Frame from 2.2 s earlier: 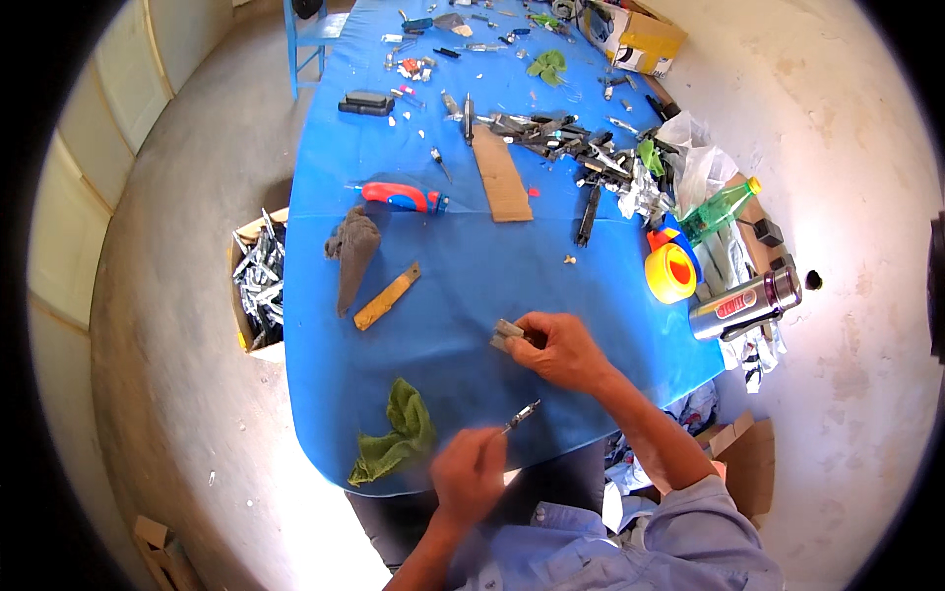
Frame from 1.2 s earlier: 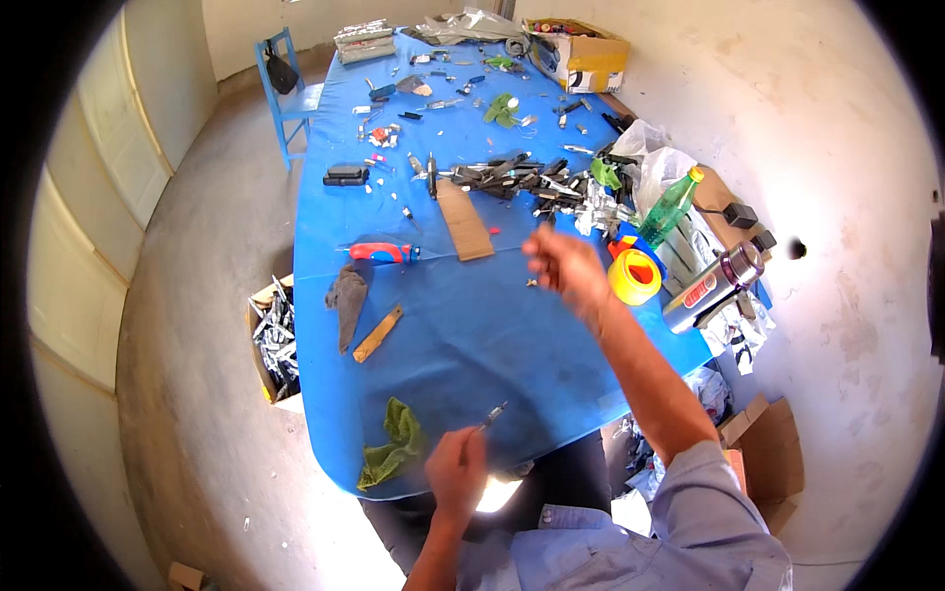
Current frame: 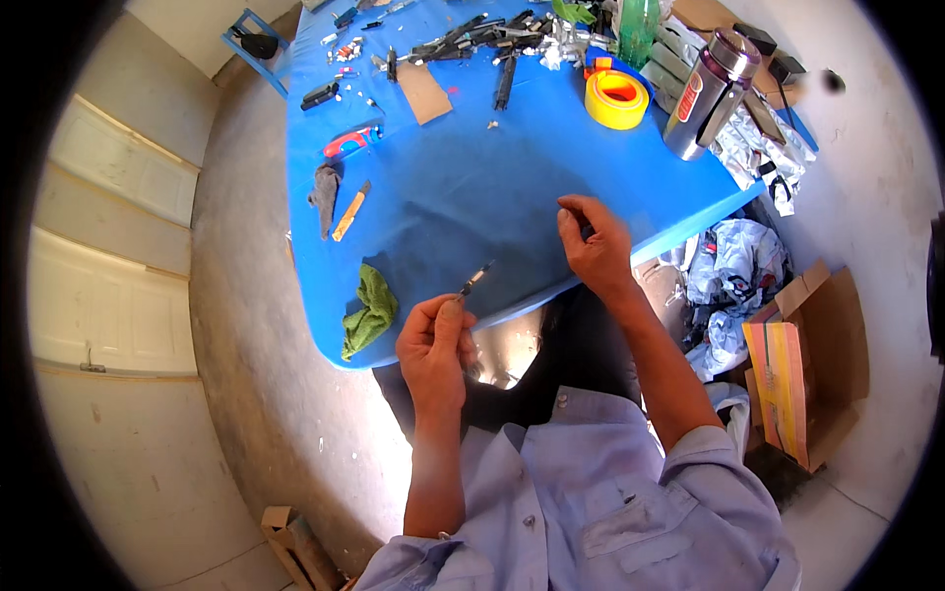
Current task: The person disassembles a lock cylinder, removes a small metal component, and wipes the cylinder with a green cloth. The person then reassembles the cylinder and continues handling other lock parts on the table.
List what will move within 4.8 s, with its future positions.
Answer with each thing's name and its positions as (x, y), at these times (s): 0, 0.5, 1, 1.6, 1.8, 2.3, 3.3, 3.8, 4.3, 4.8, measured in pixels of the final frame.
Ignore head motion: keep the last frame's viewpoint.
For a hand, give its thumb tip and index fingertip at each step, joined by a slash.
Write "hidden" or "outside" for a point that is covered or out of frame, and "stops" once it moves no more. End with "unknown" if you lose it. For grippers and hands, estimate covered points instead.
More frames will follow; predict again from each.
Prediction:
thin metal shaft component: (472, 281) (552, 309) (567, 300) (537, 320) (537, 319) (523, 324) (537, 293) (677, 243) (713, 174) (716, 174)
left hand: (447, 304)/(456, 302) (515, 332)/(516, 322) (473, 341)/(483, 338) (501, 349)/(501, 344) (502, 353)/(500, 348) (488, 352)/(487, 350) (502, 317)/(498, 316) (563, 303)/(559, 290) (491, 259)/(487, 250) (495, 259)/(489, 251)
right hand: (565, 218)/(565, 207) (560, 315)/(550, 305) (580, 297)/(566, 297) (552, 317)/(538, 312) (547, 318)/(533, 312) (549, 312)/(541, 312) (544, 324)/(528, 319) (661, 260)/(652, 260) (710, 188)/(715, 184) (682, 296)/(677, 299)

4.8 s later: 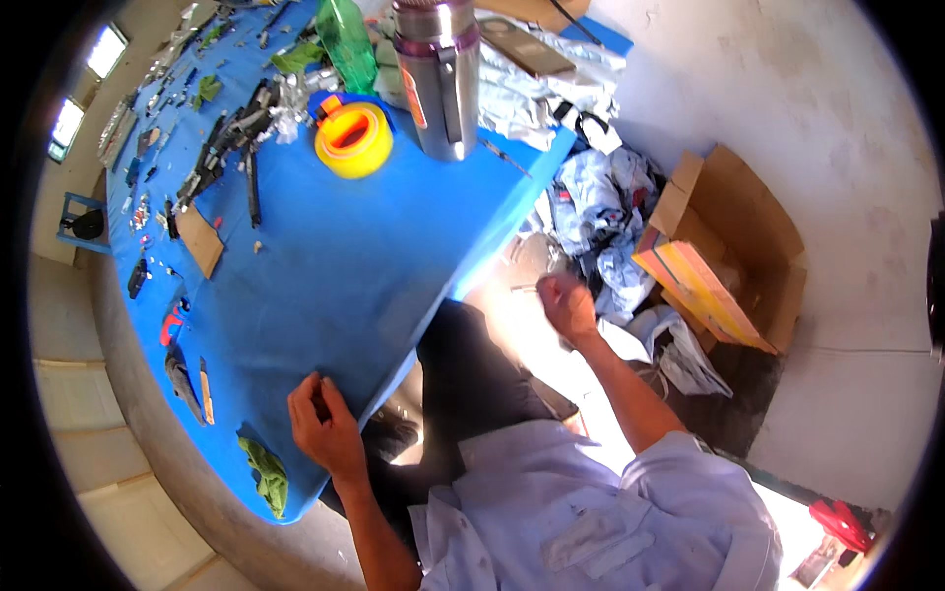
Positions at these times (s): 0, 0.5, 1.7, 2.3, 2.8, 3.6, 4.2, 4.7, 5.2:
left hand: (323, 381)/(316, 376) (320, 382)/(313, 375) (259, 252)/(254, 253) (240, 221)/(242, 219) (238, 218)/(246, 212) (255, 216)/(257, 213) (234, 215)/(241, 216) (230, 322)/(216, 316) (287, 480)/(270, 474)
right hand: (544, 282)/(542, 285) (553, 401)/(556, 398) (274, 183)/(272, 180) (270, 181)/(266, 174) (256, 179)/(246, 179) (244, 192)/(237, 181) (250, 182)/(246, 177) (251, 191)/(253, 206) (248, 196)/(243, 188)

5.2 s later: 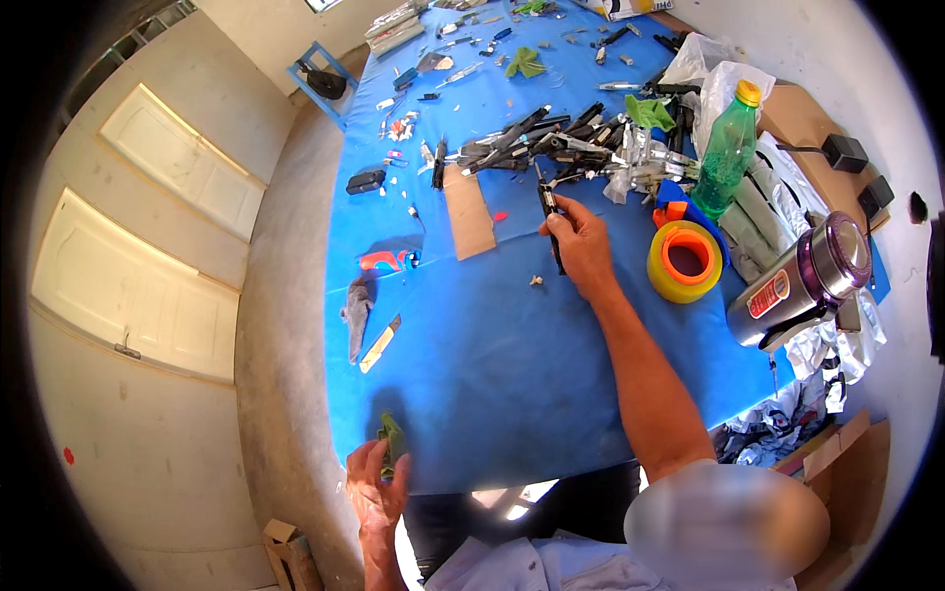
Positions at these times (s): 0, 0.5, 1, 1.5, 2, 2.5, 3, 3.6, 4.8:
long black cylinder with metal tip: (554, 226) (537, 235) (516, 247) (497, 285) (521, 245) (498, 282) (509, 264) (533, 252) (529, 258)
olive green wiping cloth: (390, 442) (401, 344) (525, 244) (475, 264) (524, 248) (482, 266) (489, 246) (525, 258) (522, 253)
left hand: (397, 459)/(386, 445) (394, 339)/(386, 323) (518, 253)/(514, 239) (454, 244)/(450, 237) (520, 259)/(518, 250) (464, 248)/(460, 243) (491, 248)/(480, 237) (533, 272)/(528, 261) (523, 261)/(518, 253)
right hand: (553, 218)/(548, 202) (540, 229)/(531, 210) (533, 248)/(515, 238) (503, 280)/(488, 263) (531, 244)/(516, 233) (505, 275)/(493, 257) (514, 270)/(505, 251) (543, 239)/(524, 227) (540, 249)/(518, 233)

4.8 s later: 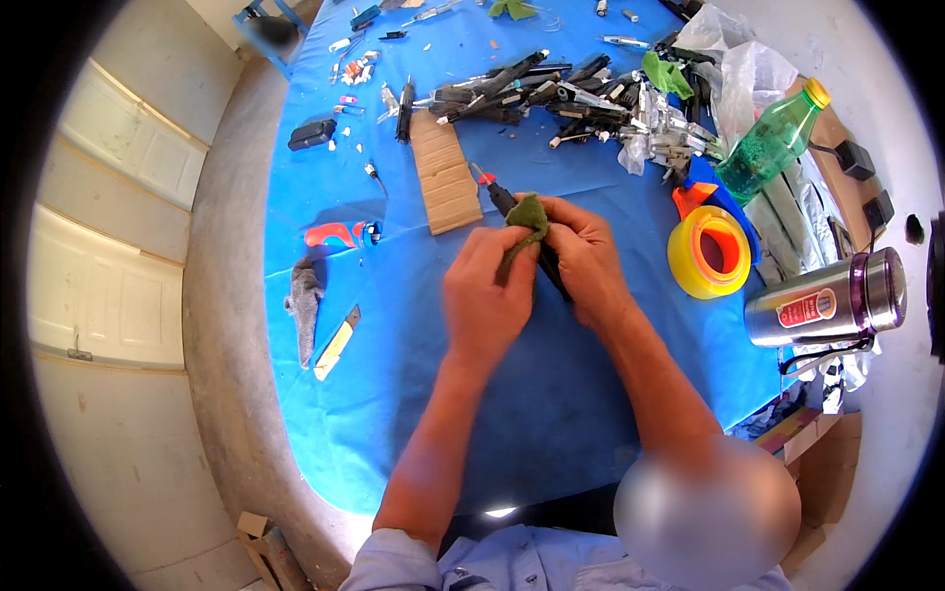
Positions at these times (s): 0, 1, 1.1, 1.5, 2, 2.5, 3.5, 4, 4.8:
long black cylinder with metal tip: (533, 239) (510, 242) (508, 241) (523, 239) (519, 246) (524, 247) (503, 239) (506, 227) (511, 235)
olive green wiping cloth: (523, 232) (491, 239) (484, 239) (503, 229) (468, 244) (498, 235) (470, 252) (491, 249) (492, 240)
left hand: (523, 243)/(517, 231) (477, 229)/(470, 220) (470, 225)/(464, 217) (506, 240)/(498, 227) (443, 219)/(431, 211) (496, 234)/(487, 219) (445, 226)/(440, 218) (475, 230)/(473, 220) (478, 232)/(473, 216)
right hand: (543, 226)/(513, 204) (540, 237)/(521, 209) (538, 239)/(519, 210) (531, 244)/(521, 206) (528, 261)/(524, 234) (528, 260)/(532, 251) (511, 256)/(507, 237) (514, 238)/(507, 228) (519, 228)/(504, 230)

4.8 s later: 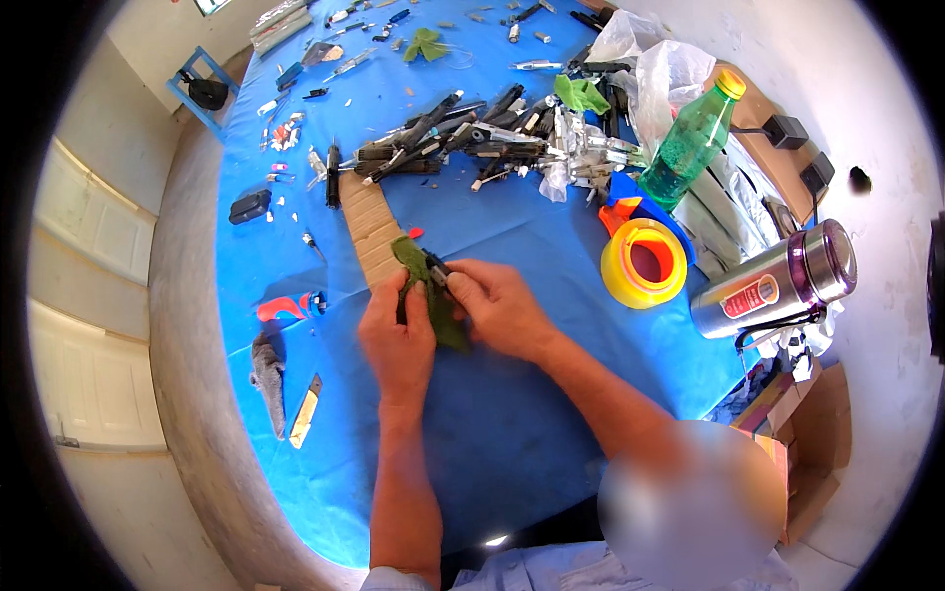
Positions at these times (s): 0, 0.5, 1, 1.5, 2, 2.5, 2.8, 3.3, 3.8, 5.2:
long black cylinder with metal tip: (446, 285) (445, 279) (450, 271) (484, 257) (445, 280) (502, 240) (489, 254) (443, 284) (492, 249) (447, 280)
olive green wiping cloth: (430, 293) (432, 293) (438, 292) (479, 300) (438, 306) (490, 301) (481, 304) (437, 310) (493, 308) (438, 306)
left hand: (414, 287)/(408, 272) (424, 289)/(416, 275) (434, 291)/(427, 280) (485, 311)/(479, 304) (437, 289)/(431, 282) (494, 311)/(490, 306) (484, 306)/(481, 303) (419, 283)/(419, 280) (493, 310)/(488, 303) (423, 287)/(421, 282)
right hand: (451, 277)/(439, 280) (452, 275)/(440, 277) (458, 269)/(445, 256) (485, 240)/(466, 235) (452, 277)/(438, 271) (505, 225)/(489, 230) (498, 232)/(480, 235) (449, 279)/(437, 269) (490, 230)/(477, 230) (447, 276)/(430, 269)

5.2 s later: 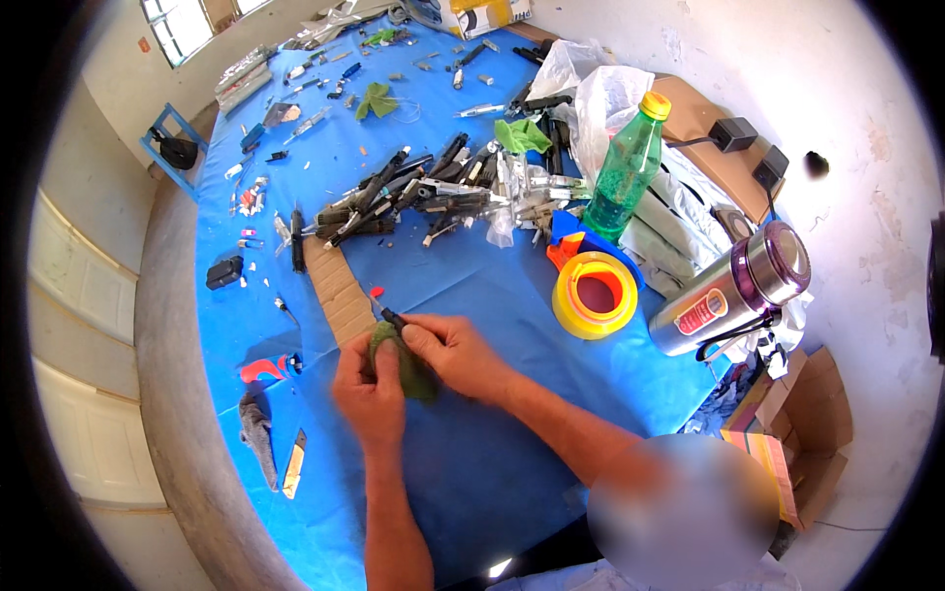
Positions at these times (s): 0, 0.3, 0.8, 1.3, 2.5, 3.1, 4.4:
long black cylinder with metal tip: (408, 334) (430, 313) (424, 324) (443, 326) stops
olive green wiping cloth: (402, 359) (436, 350) (433, 362) (452, 362) (451, 388) (448, 371) (444, 377)
left hand: (386, 342)/(384, 338) (443, 355)/(440, 350) (427, 350)/(421, 344) (456, 362)/(450, 354) (440, 365)/(450, 357) (447, 357)/(444, 344) (435, 351)/(430, 343)
right hand: (406, 331)/(392, 325) (427, 301)/(412, 310) (422, 309)/(404, 314) (433, 293)/(409, 302) (441, 282)/(410, 293) (436, 288)/(407, 297) (443, 281)/(414, 284)

